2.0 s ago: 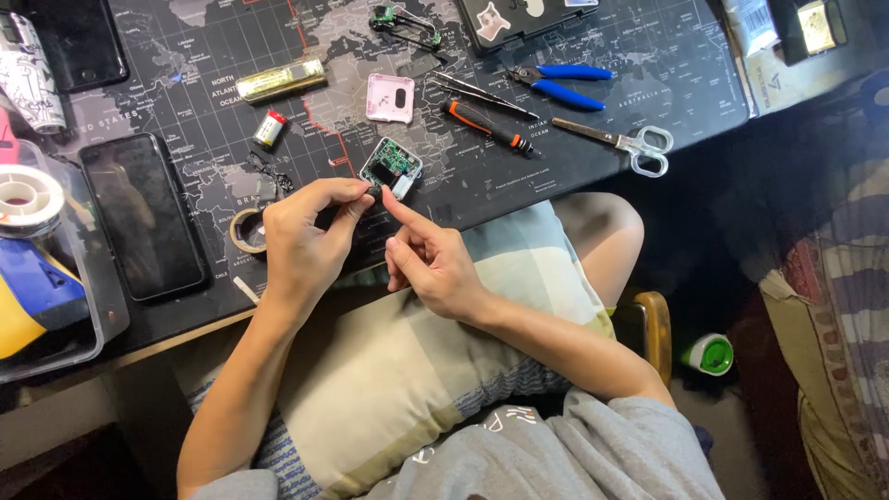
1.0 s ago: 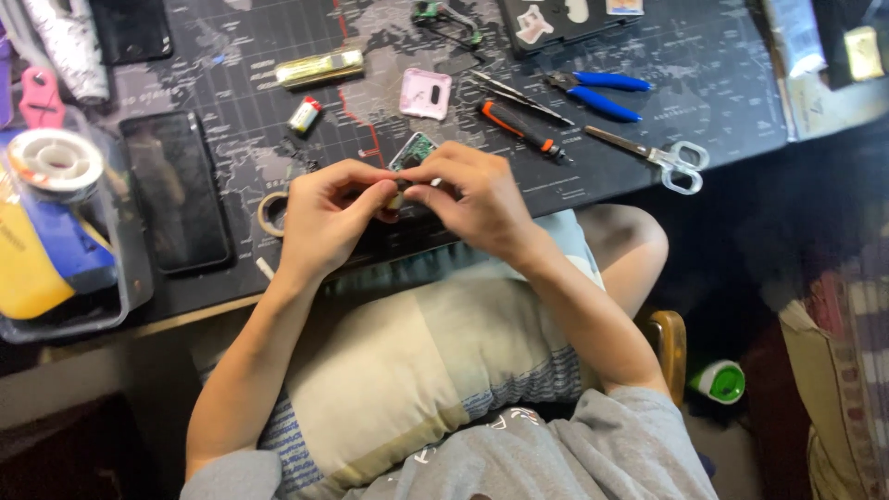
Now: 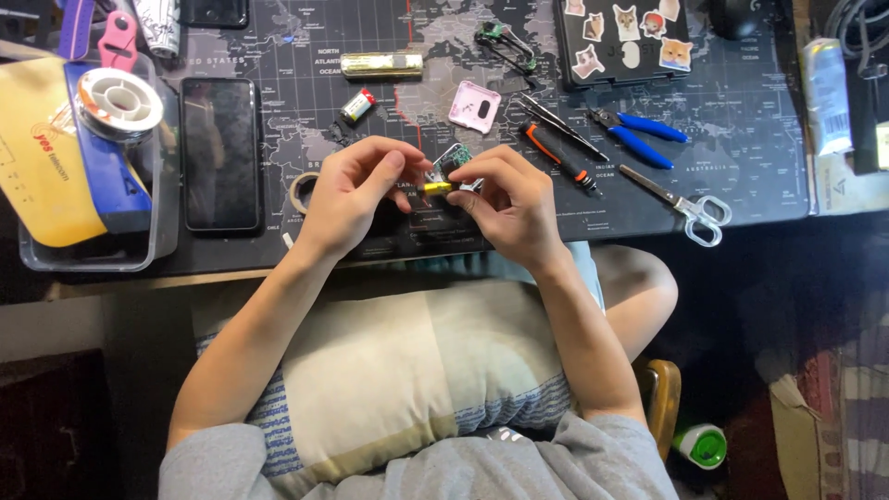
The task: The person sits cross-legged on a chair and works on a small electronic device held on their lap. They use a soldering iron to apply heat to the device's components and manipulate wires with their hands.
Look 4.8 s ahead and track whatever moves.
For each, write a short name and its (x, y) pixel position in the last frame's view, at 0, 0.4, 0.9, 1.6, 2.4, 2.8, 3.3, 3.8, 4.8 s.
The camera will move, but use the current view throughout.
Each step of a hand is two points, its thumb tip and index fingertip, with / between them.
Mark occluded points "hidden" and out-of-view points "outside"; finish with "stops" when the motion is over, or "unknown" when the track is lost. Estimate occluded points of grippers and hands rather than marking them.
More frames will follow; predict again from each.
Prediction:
small open pink-white device with green circuit board: (454, 165) (454, 165) (454, 165) (467, 171) (469, 178) (468, 173) (466, 173) (465, 174) (461, 191)
small yellow and silver battery with black pad: (439, 186) (459, 162) (451, 177) (436, 189) (447, 172) (453, 178) hidden hidden hidden
left hand: (403, 154)/(422, 154) (411, 173)/(430, 154) (441, 196)/(444, 164) (434, 190)/(436, 172) (434, 159)/(455, 152) (442, 161)/(461, 156) (443, 160)/(455, 134) stops
right hand: (450, 187)/(451, 175) (463, 174)/(475, 158) (459, 181)/(460, 166) (448, 210)/(460, 133) (460, 187)/(453, 162) (467, 187)/(470, 131) (465, 190)/(470, 130) (461, 194)/(474, 130) (469, 156)/(466, 155)

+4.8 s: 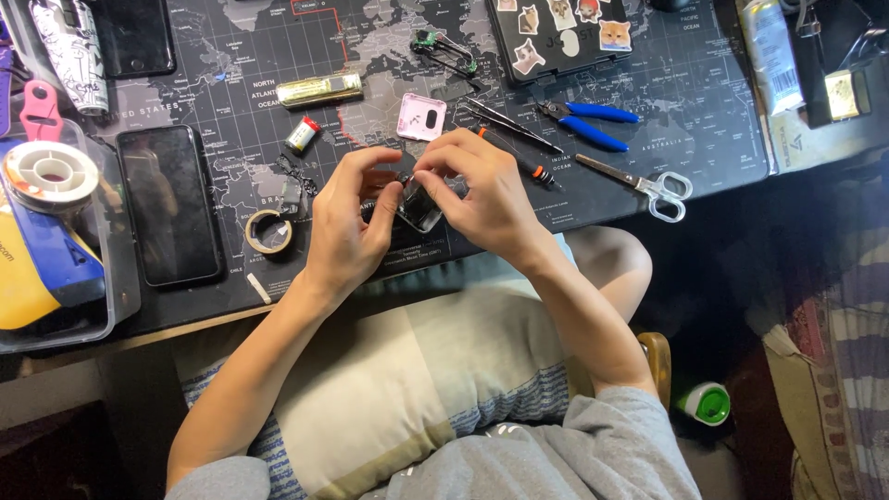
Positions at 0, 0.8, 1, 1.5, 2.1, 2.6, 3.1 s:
left hand: (393, 182)/(394, 152) (436, 211)/(420, 162) (436, 211)/(418, 162) (434, 209)/(420, 165) (433, 215)/(416, 163) (432, 218)/(408, 182) (423, 230)/(416, 207)
right hand: (419, 170)/(416, 170) (437, 167)/(434, 171) (442, 169)/(438, 170) (444, 162)/(439, 167) (442, 163)/(439, 168) (447, 163)/(443, 166) (448, 179)/(441, 182)

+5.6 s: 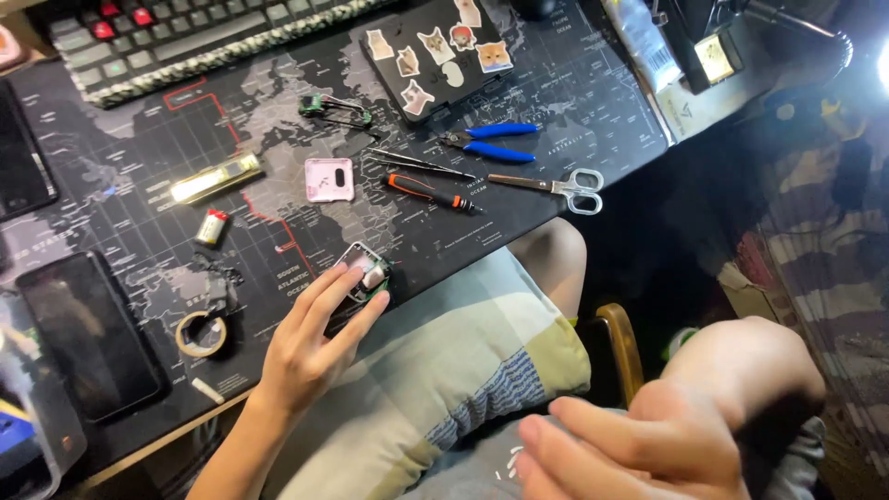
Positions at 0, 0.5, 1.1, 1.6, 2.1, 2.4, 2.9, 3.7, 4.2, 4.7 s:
small open pink-white device with green circuit board: (363, 272) (361, 277) (366, 282) (364, 291) (364, 288) (368, 291) (364, 287) (352, 278) (345, 273) (342, 274)
small yellow and silver battery with black pad: (372, 279) (369, 280) hidden hidden hidden hidden (372, 288) (352, 285) (347, 273) (345, 272)
left hand: (361, 311)/(385, 297) (363, 305)/(382, 297) (365, 306)/(381, 298) (364, 307)/(379, 303) (363, 306)/(379, 302) (366, 311)/(381, 308) (366, 313)/(380, 305) (349, 314)/(373, 302) stops

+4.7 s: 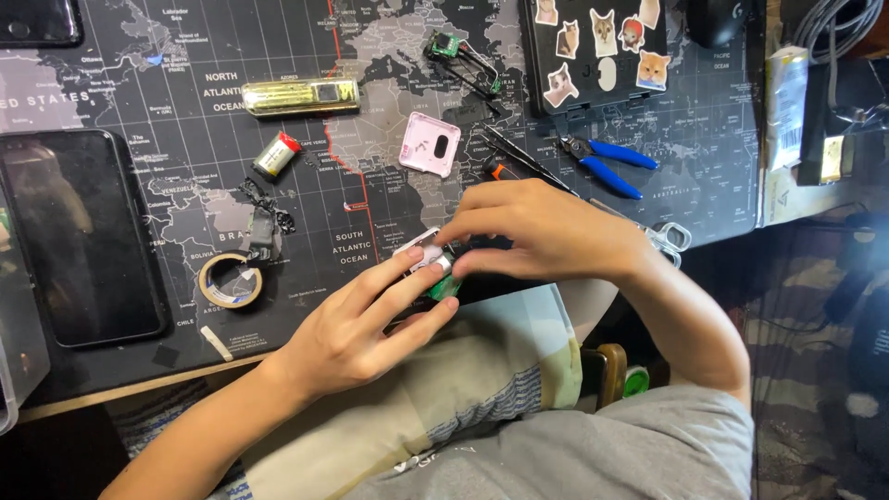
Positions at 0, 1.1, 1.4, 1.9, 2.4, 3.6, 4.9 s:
small open pink-white device with green circuit board: (431, 262) (428, 269) (426, 271) (424, 266) (424, 265) (424, 266) (436, 281)
small yellow and silver battery with black pad: (440, 264) (434, 271) (433, 273) (447, 276) (442, 288) (439, 288) (431, 273)
left hand: (434, 309)/(455, 301) (431, 307)/(451, 305) (433, 307)/(451, 305) (435, 306)/(448, 307) (434, 309)/(450, 308) (430, 309)/(443, 311) (418, 281)/(422, 268)
right hand: (449, 267)/(439, 244) (430, 275)/(445, 259) (430, 282)/(445, 262) (452, 286)/(449, 269) (458, 279)/(444, 277) (465, 273)/(453, 280) (445, 253)/(432, 265)

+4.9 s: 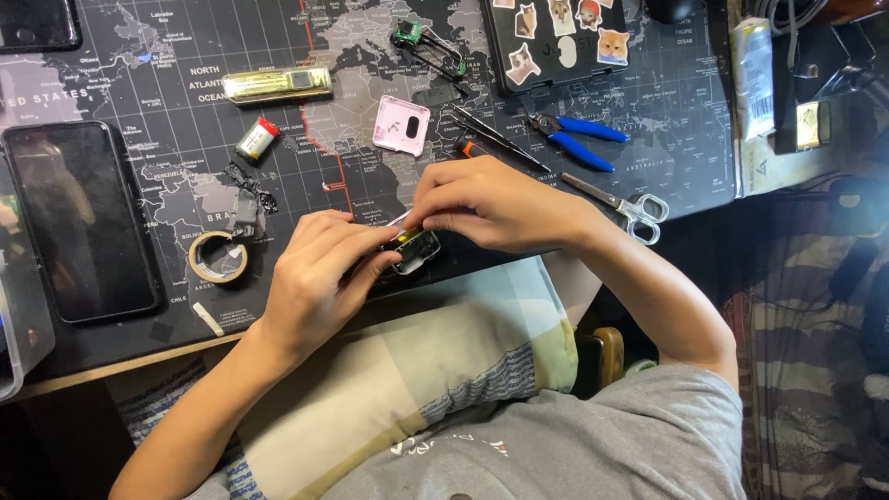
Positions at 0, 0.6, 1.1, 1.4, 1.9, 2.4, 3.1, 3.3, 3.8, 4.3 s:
small open pink-white device with green circuit board: (411, 246) (409, 242) (407, 240) (405, 241) (403, 244) (403, 246) (404, 256) (401, 253) (399, 265) (393, 275)
small yellow and silver battery with black pad: (406, 239) (408, 235) (410, 236) (412, 240) (415, 242) (418, 246) (419, 256) (415, 256) (404, 266) (393, 273)
left hand: (395, 248)/(397, 234) (385, 248)/(395, 236) (386, 253)/(399, 245) (394, 265)/(404, 257) (397, 266)/(413, 259) (402, 266)/(420, 257) (415, 270)/(411, 263) (410, 272)/(400, 271) (380, 271)/(384, 269) (379, 246)/(383, 245)
right hand: (417, 218)/(406, 230) (443, 206)/(426, 207) (424, 268)/(433, 224) (392, 281)/(431, 224) (410, 271)/(426, 227) (419, 271)/(430, 227) (418, 280)/(428, 234) (415, 281)/(423, 235) (405, 287)/(404, 244) (400, 287)/(390, 252)

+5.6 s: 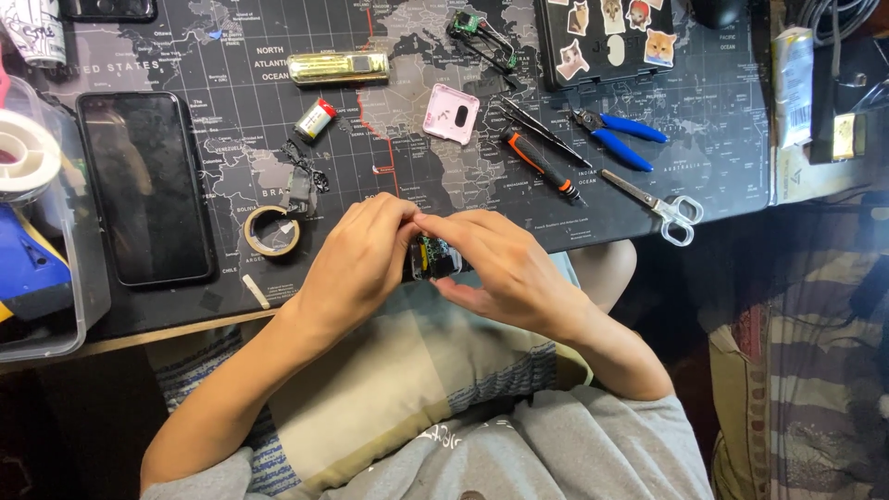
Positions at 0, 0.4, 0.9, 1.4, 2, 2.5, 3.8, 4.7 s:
small open pink-white device with green circuit board: (433, 256) (433, 254) (434, 254) (433, 254) (435, 251) (432, 251) (455, 245) (438, 241)
small yellow and silver battery with black pad: (424, 256) (422, 258) (418, 250) hidden hidden hidden hidden (436, 237)
left hand: (415, 222)/(414, 225) (411, 241)/(413, 227) (413, 254)/(412, 228) (411, 252)/(415, 229) (411, 252)/(415, 229) (414, 252)/(409, 228) (452, 248)/(459, 223) (440, 238)/(449, 203)
right hand: (439, 267)/(416, 219) (438, 268)/(418, 221) (436, 269)/(422, 221) (435, 269)/(421, 222) (431, 272)/(420, 216) (432, 269)/(418, 220) (456, 264)/(459, 261) (461, 222)/(449, 223)

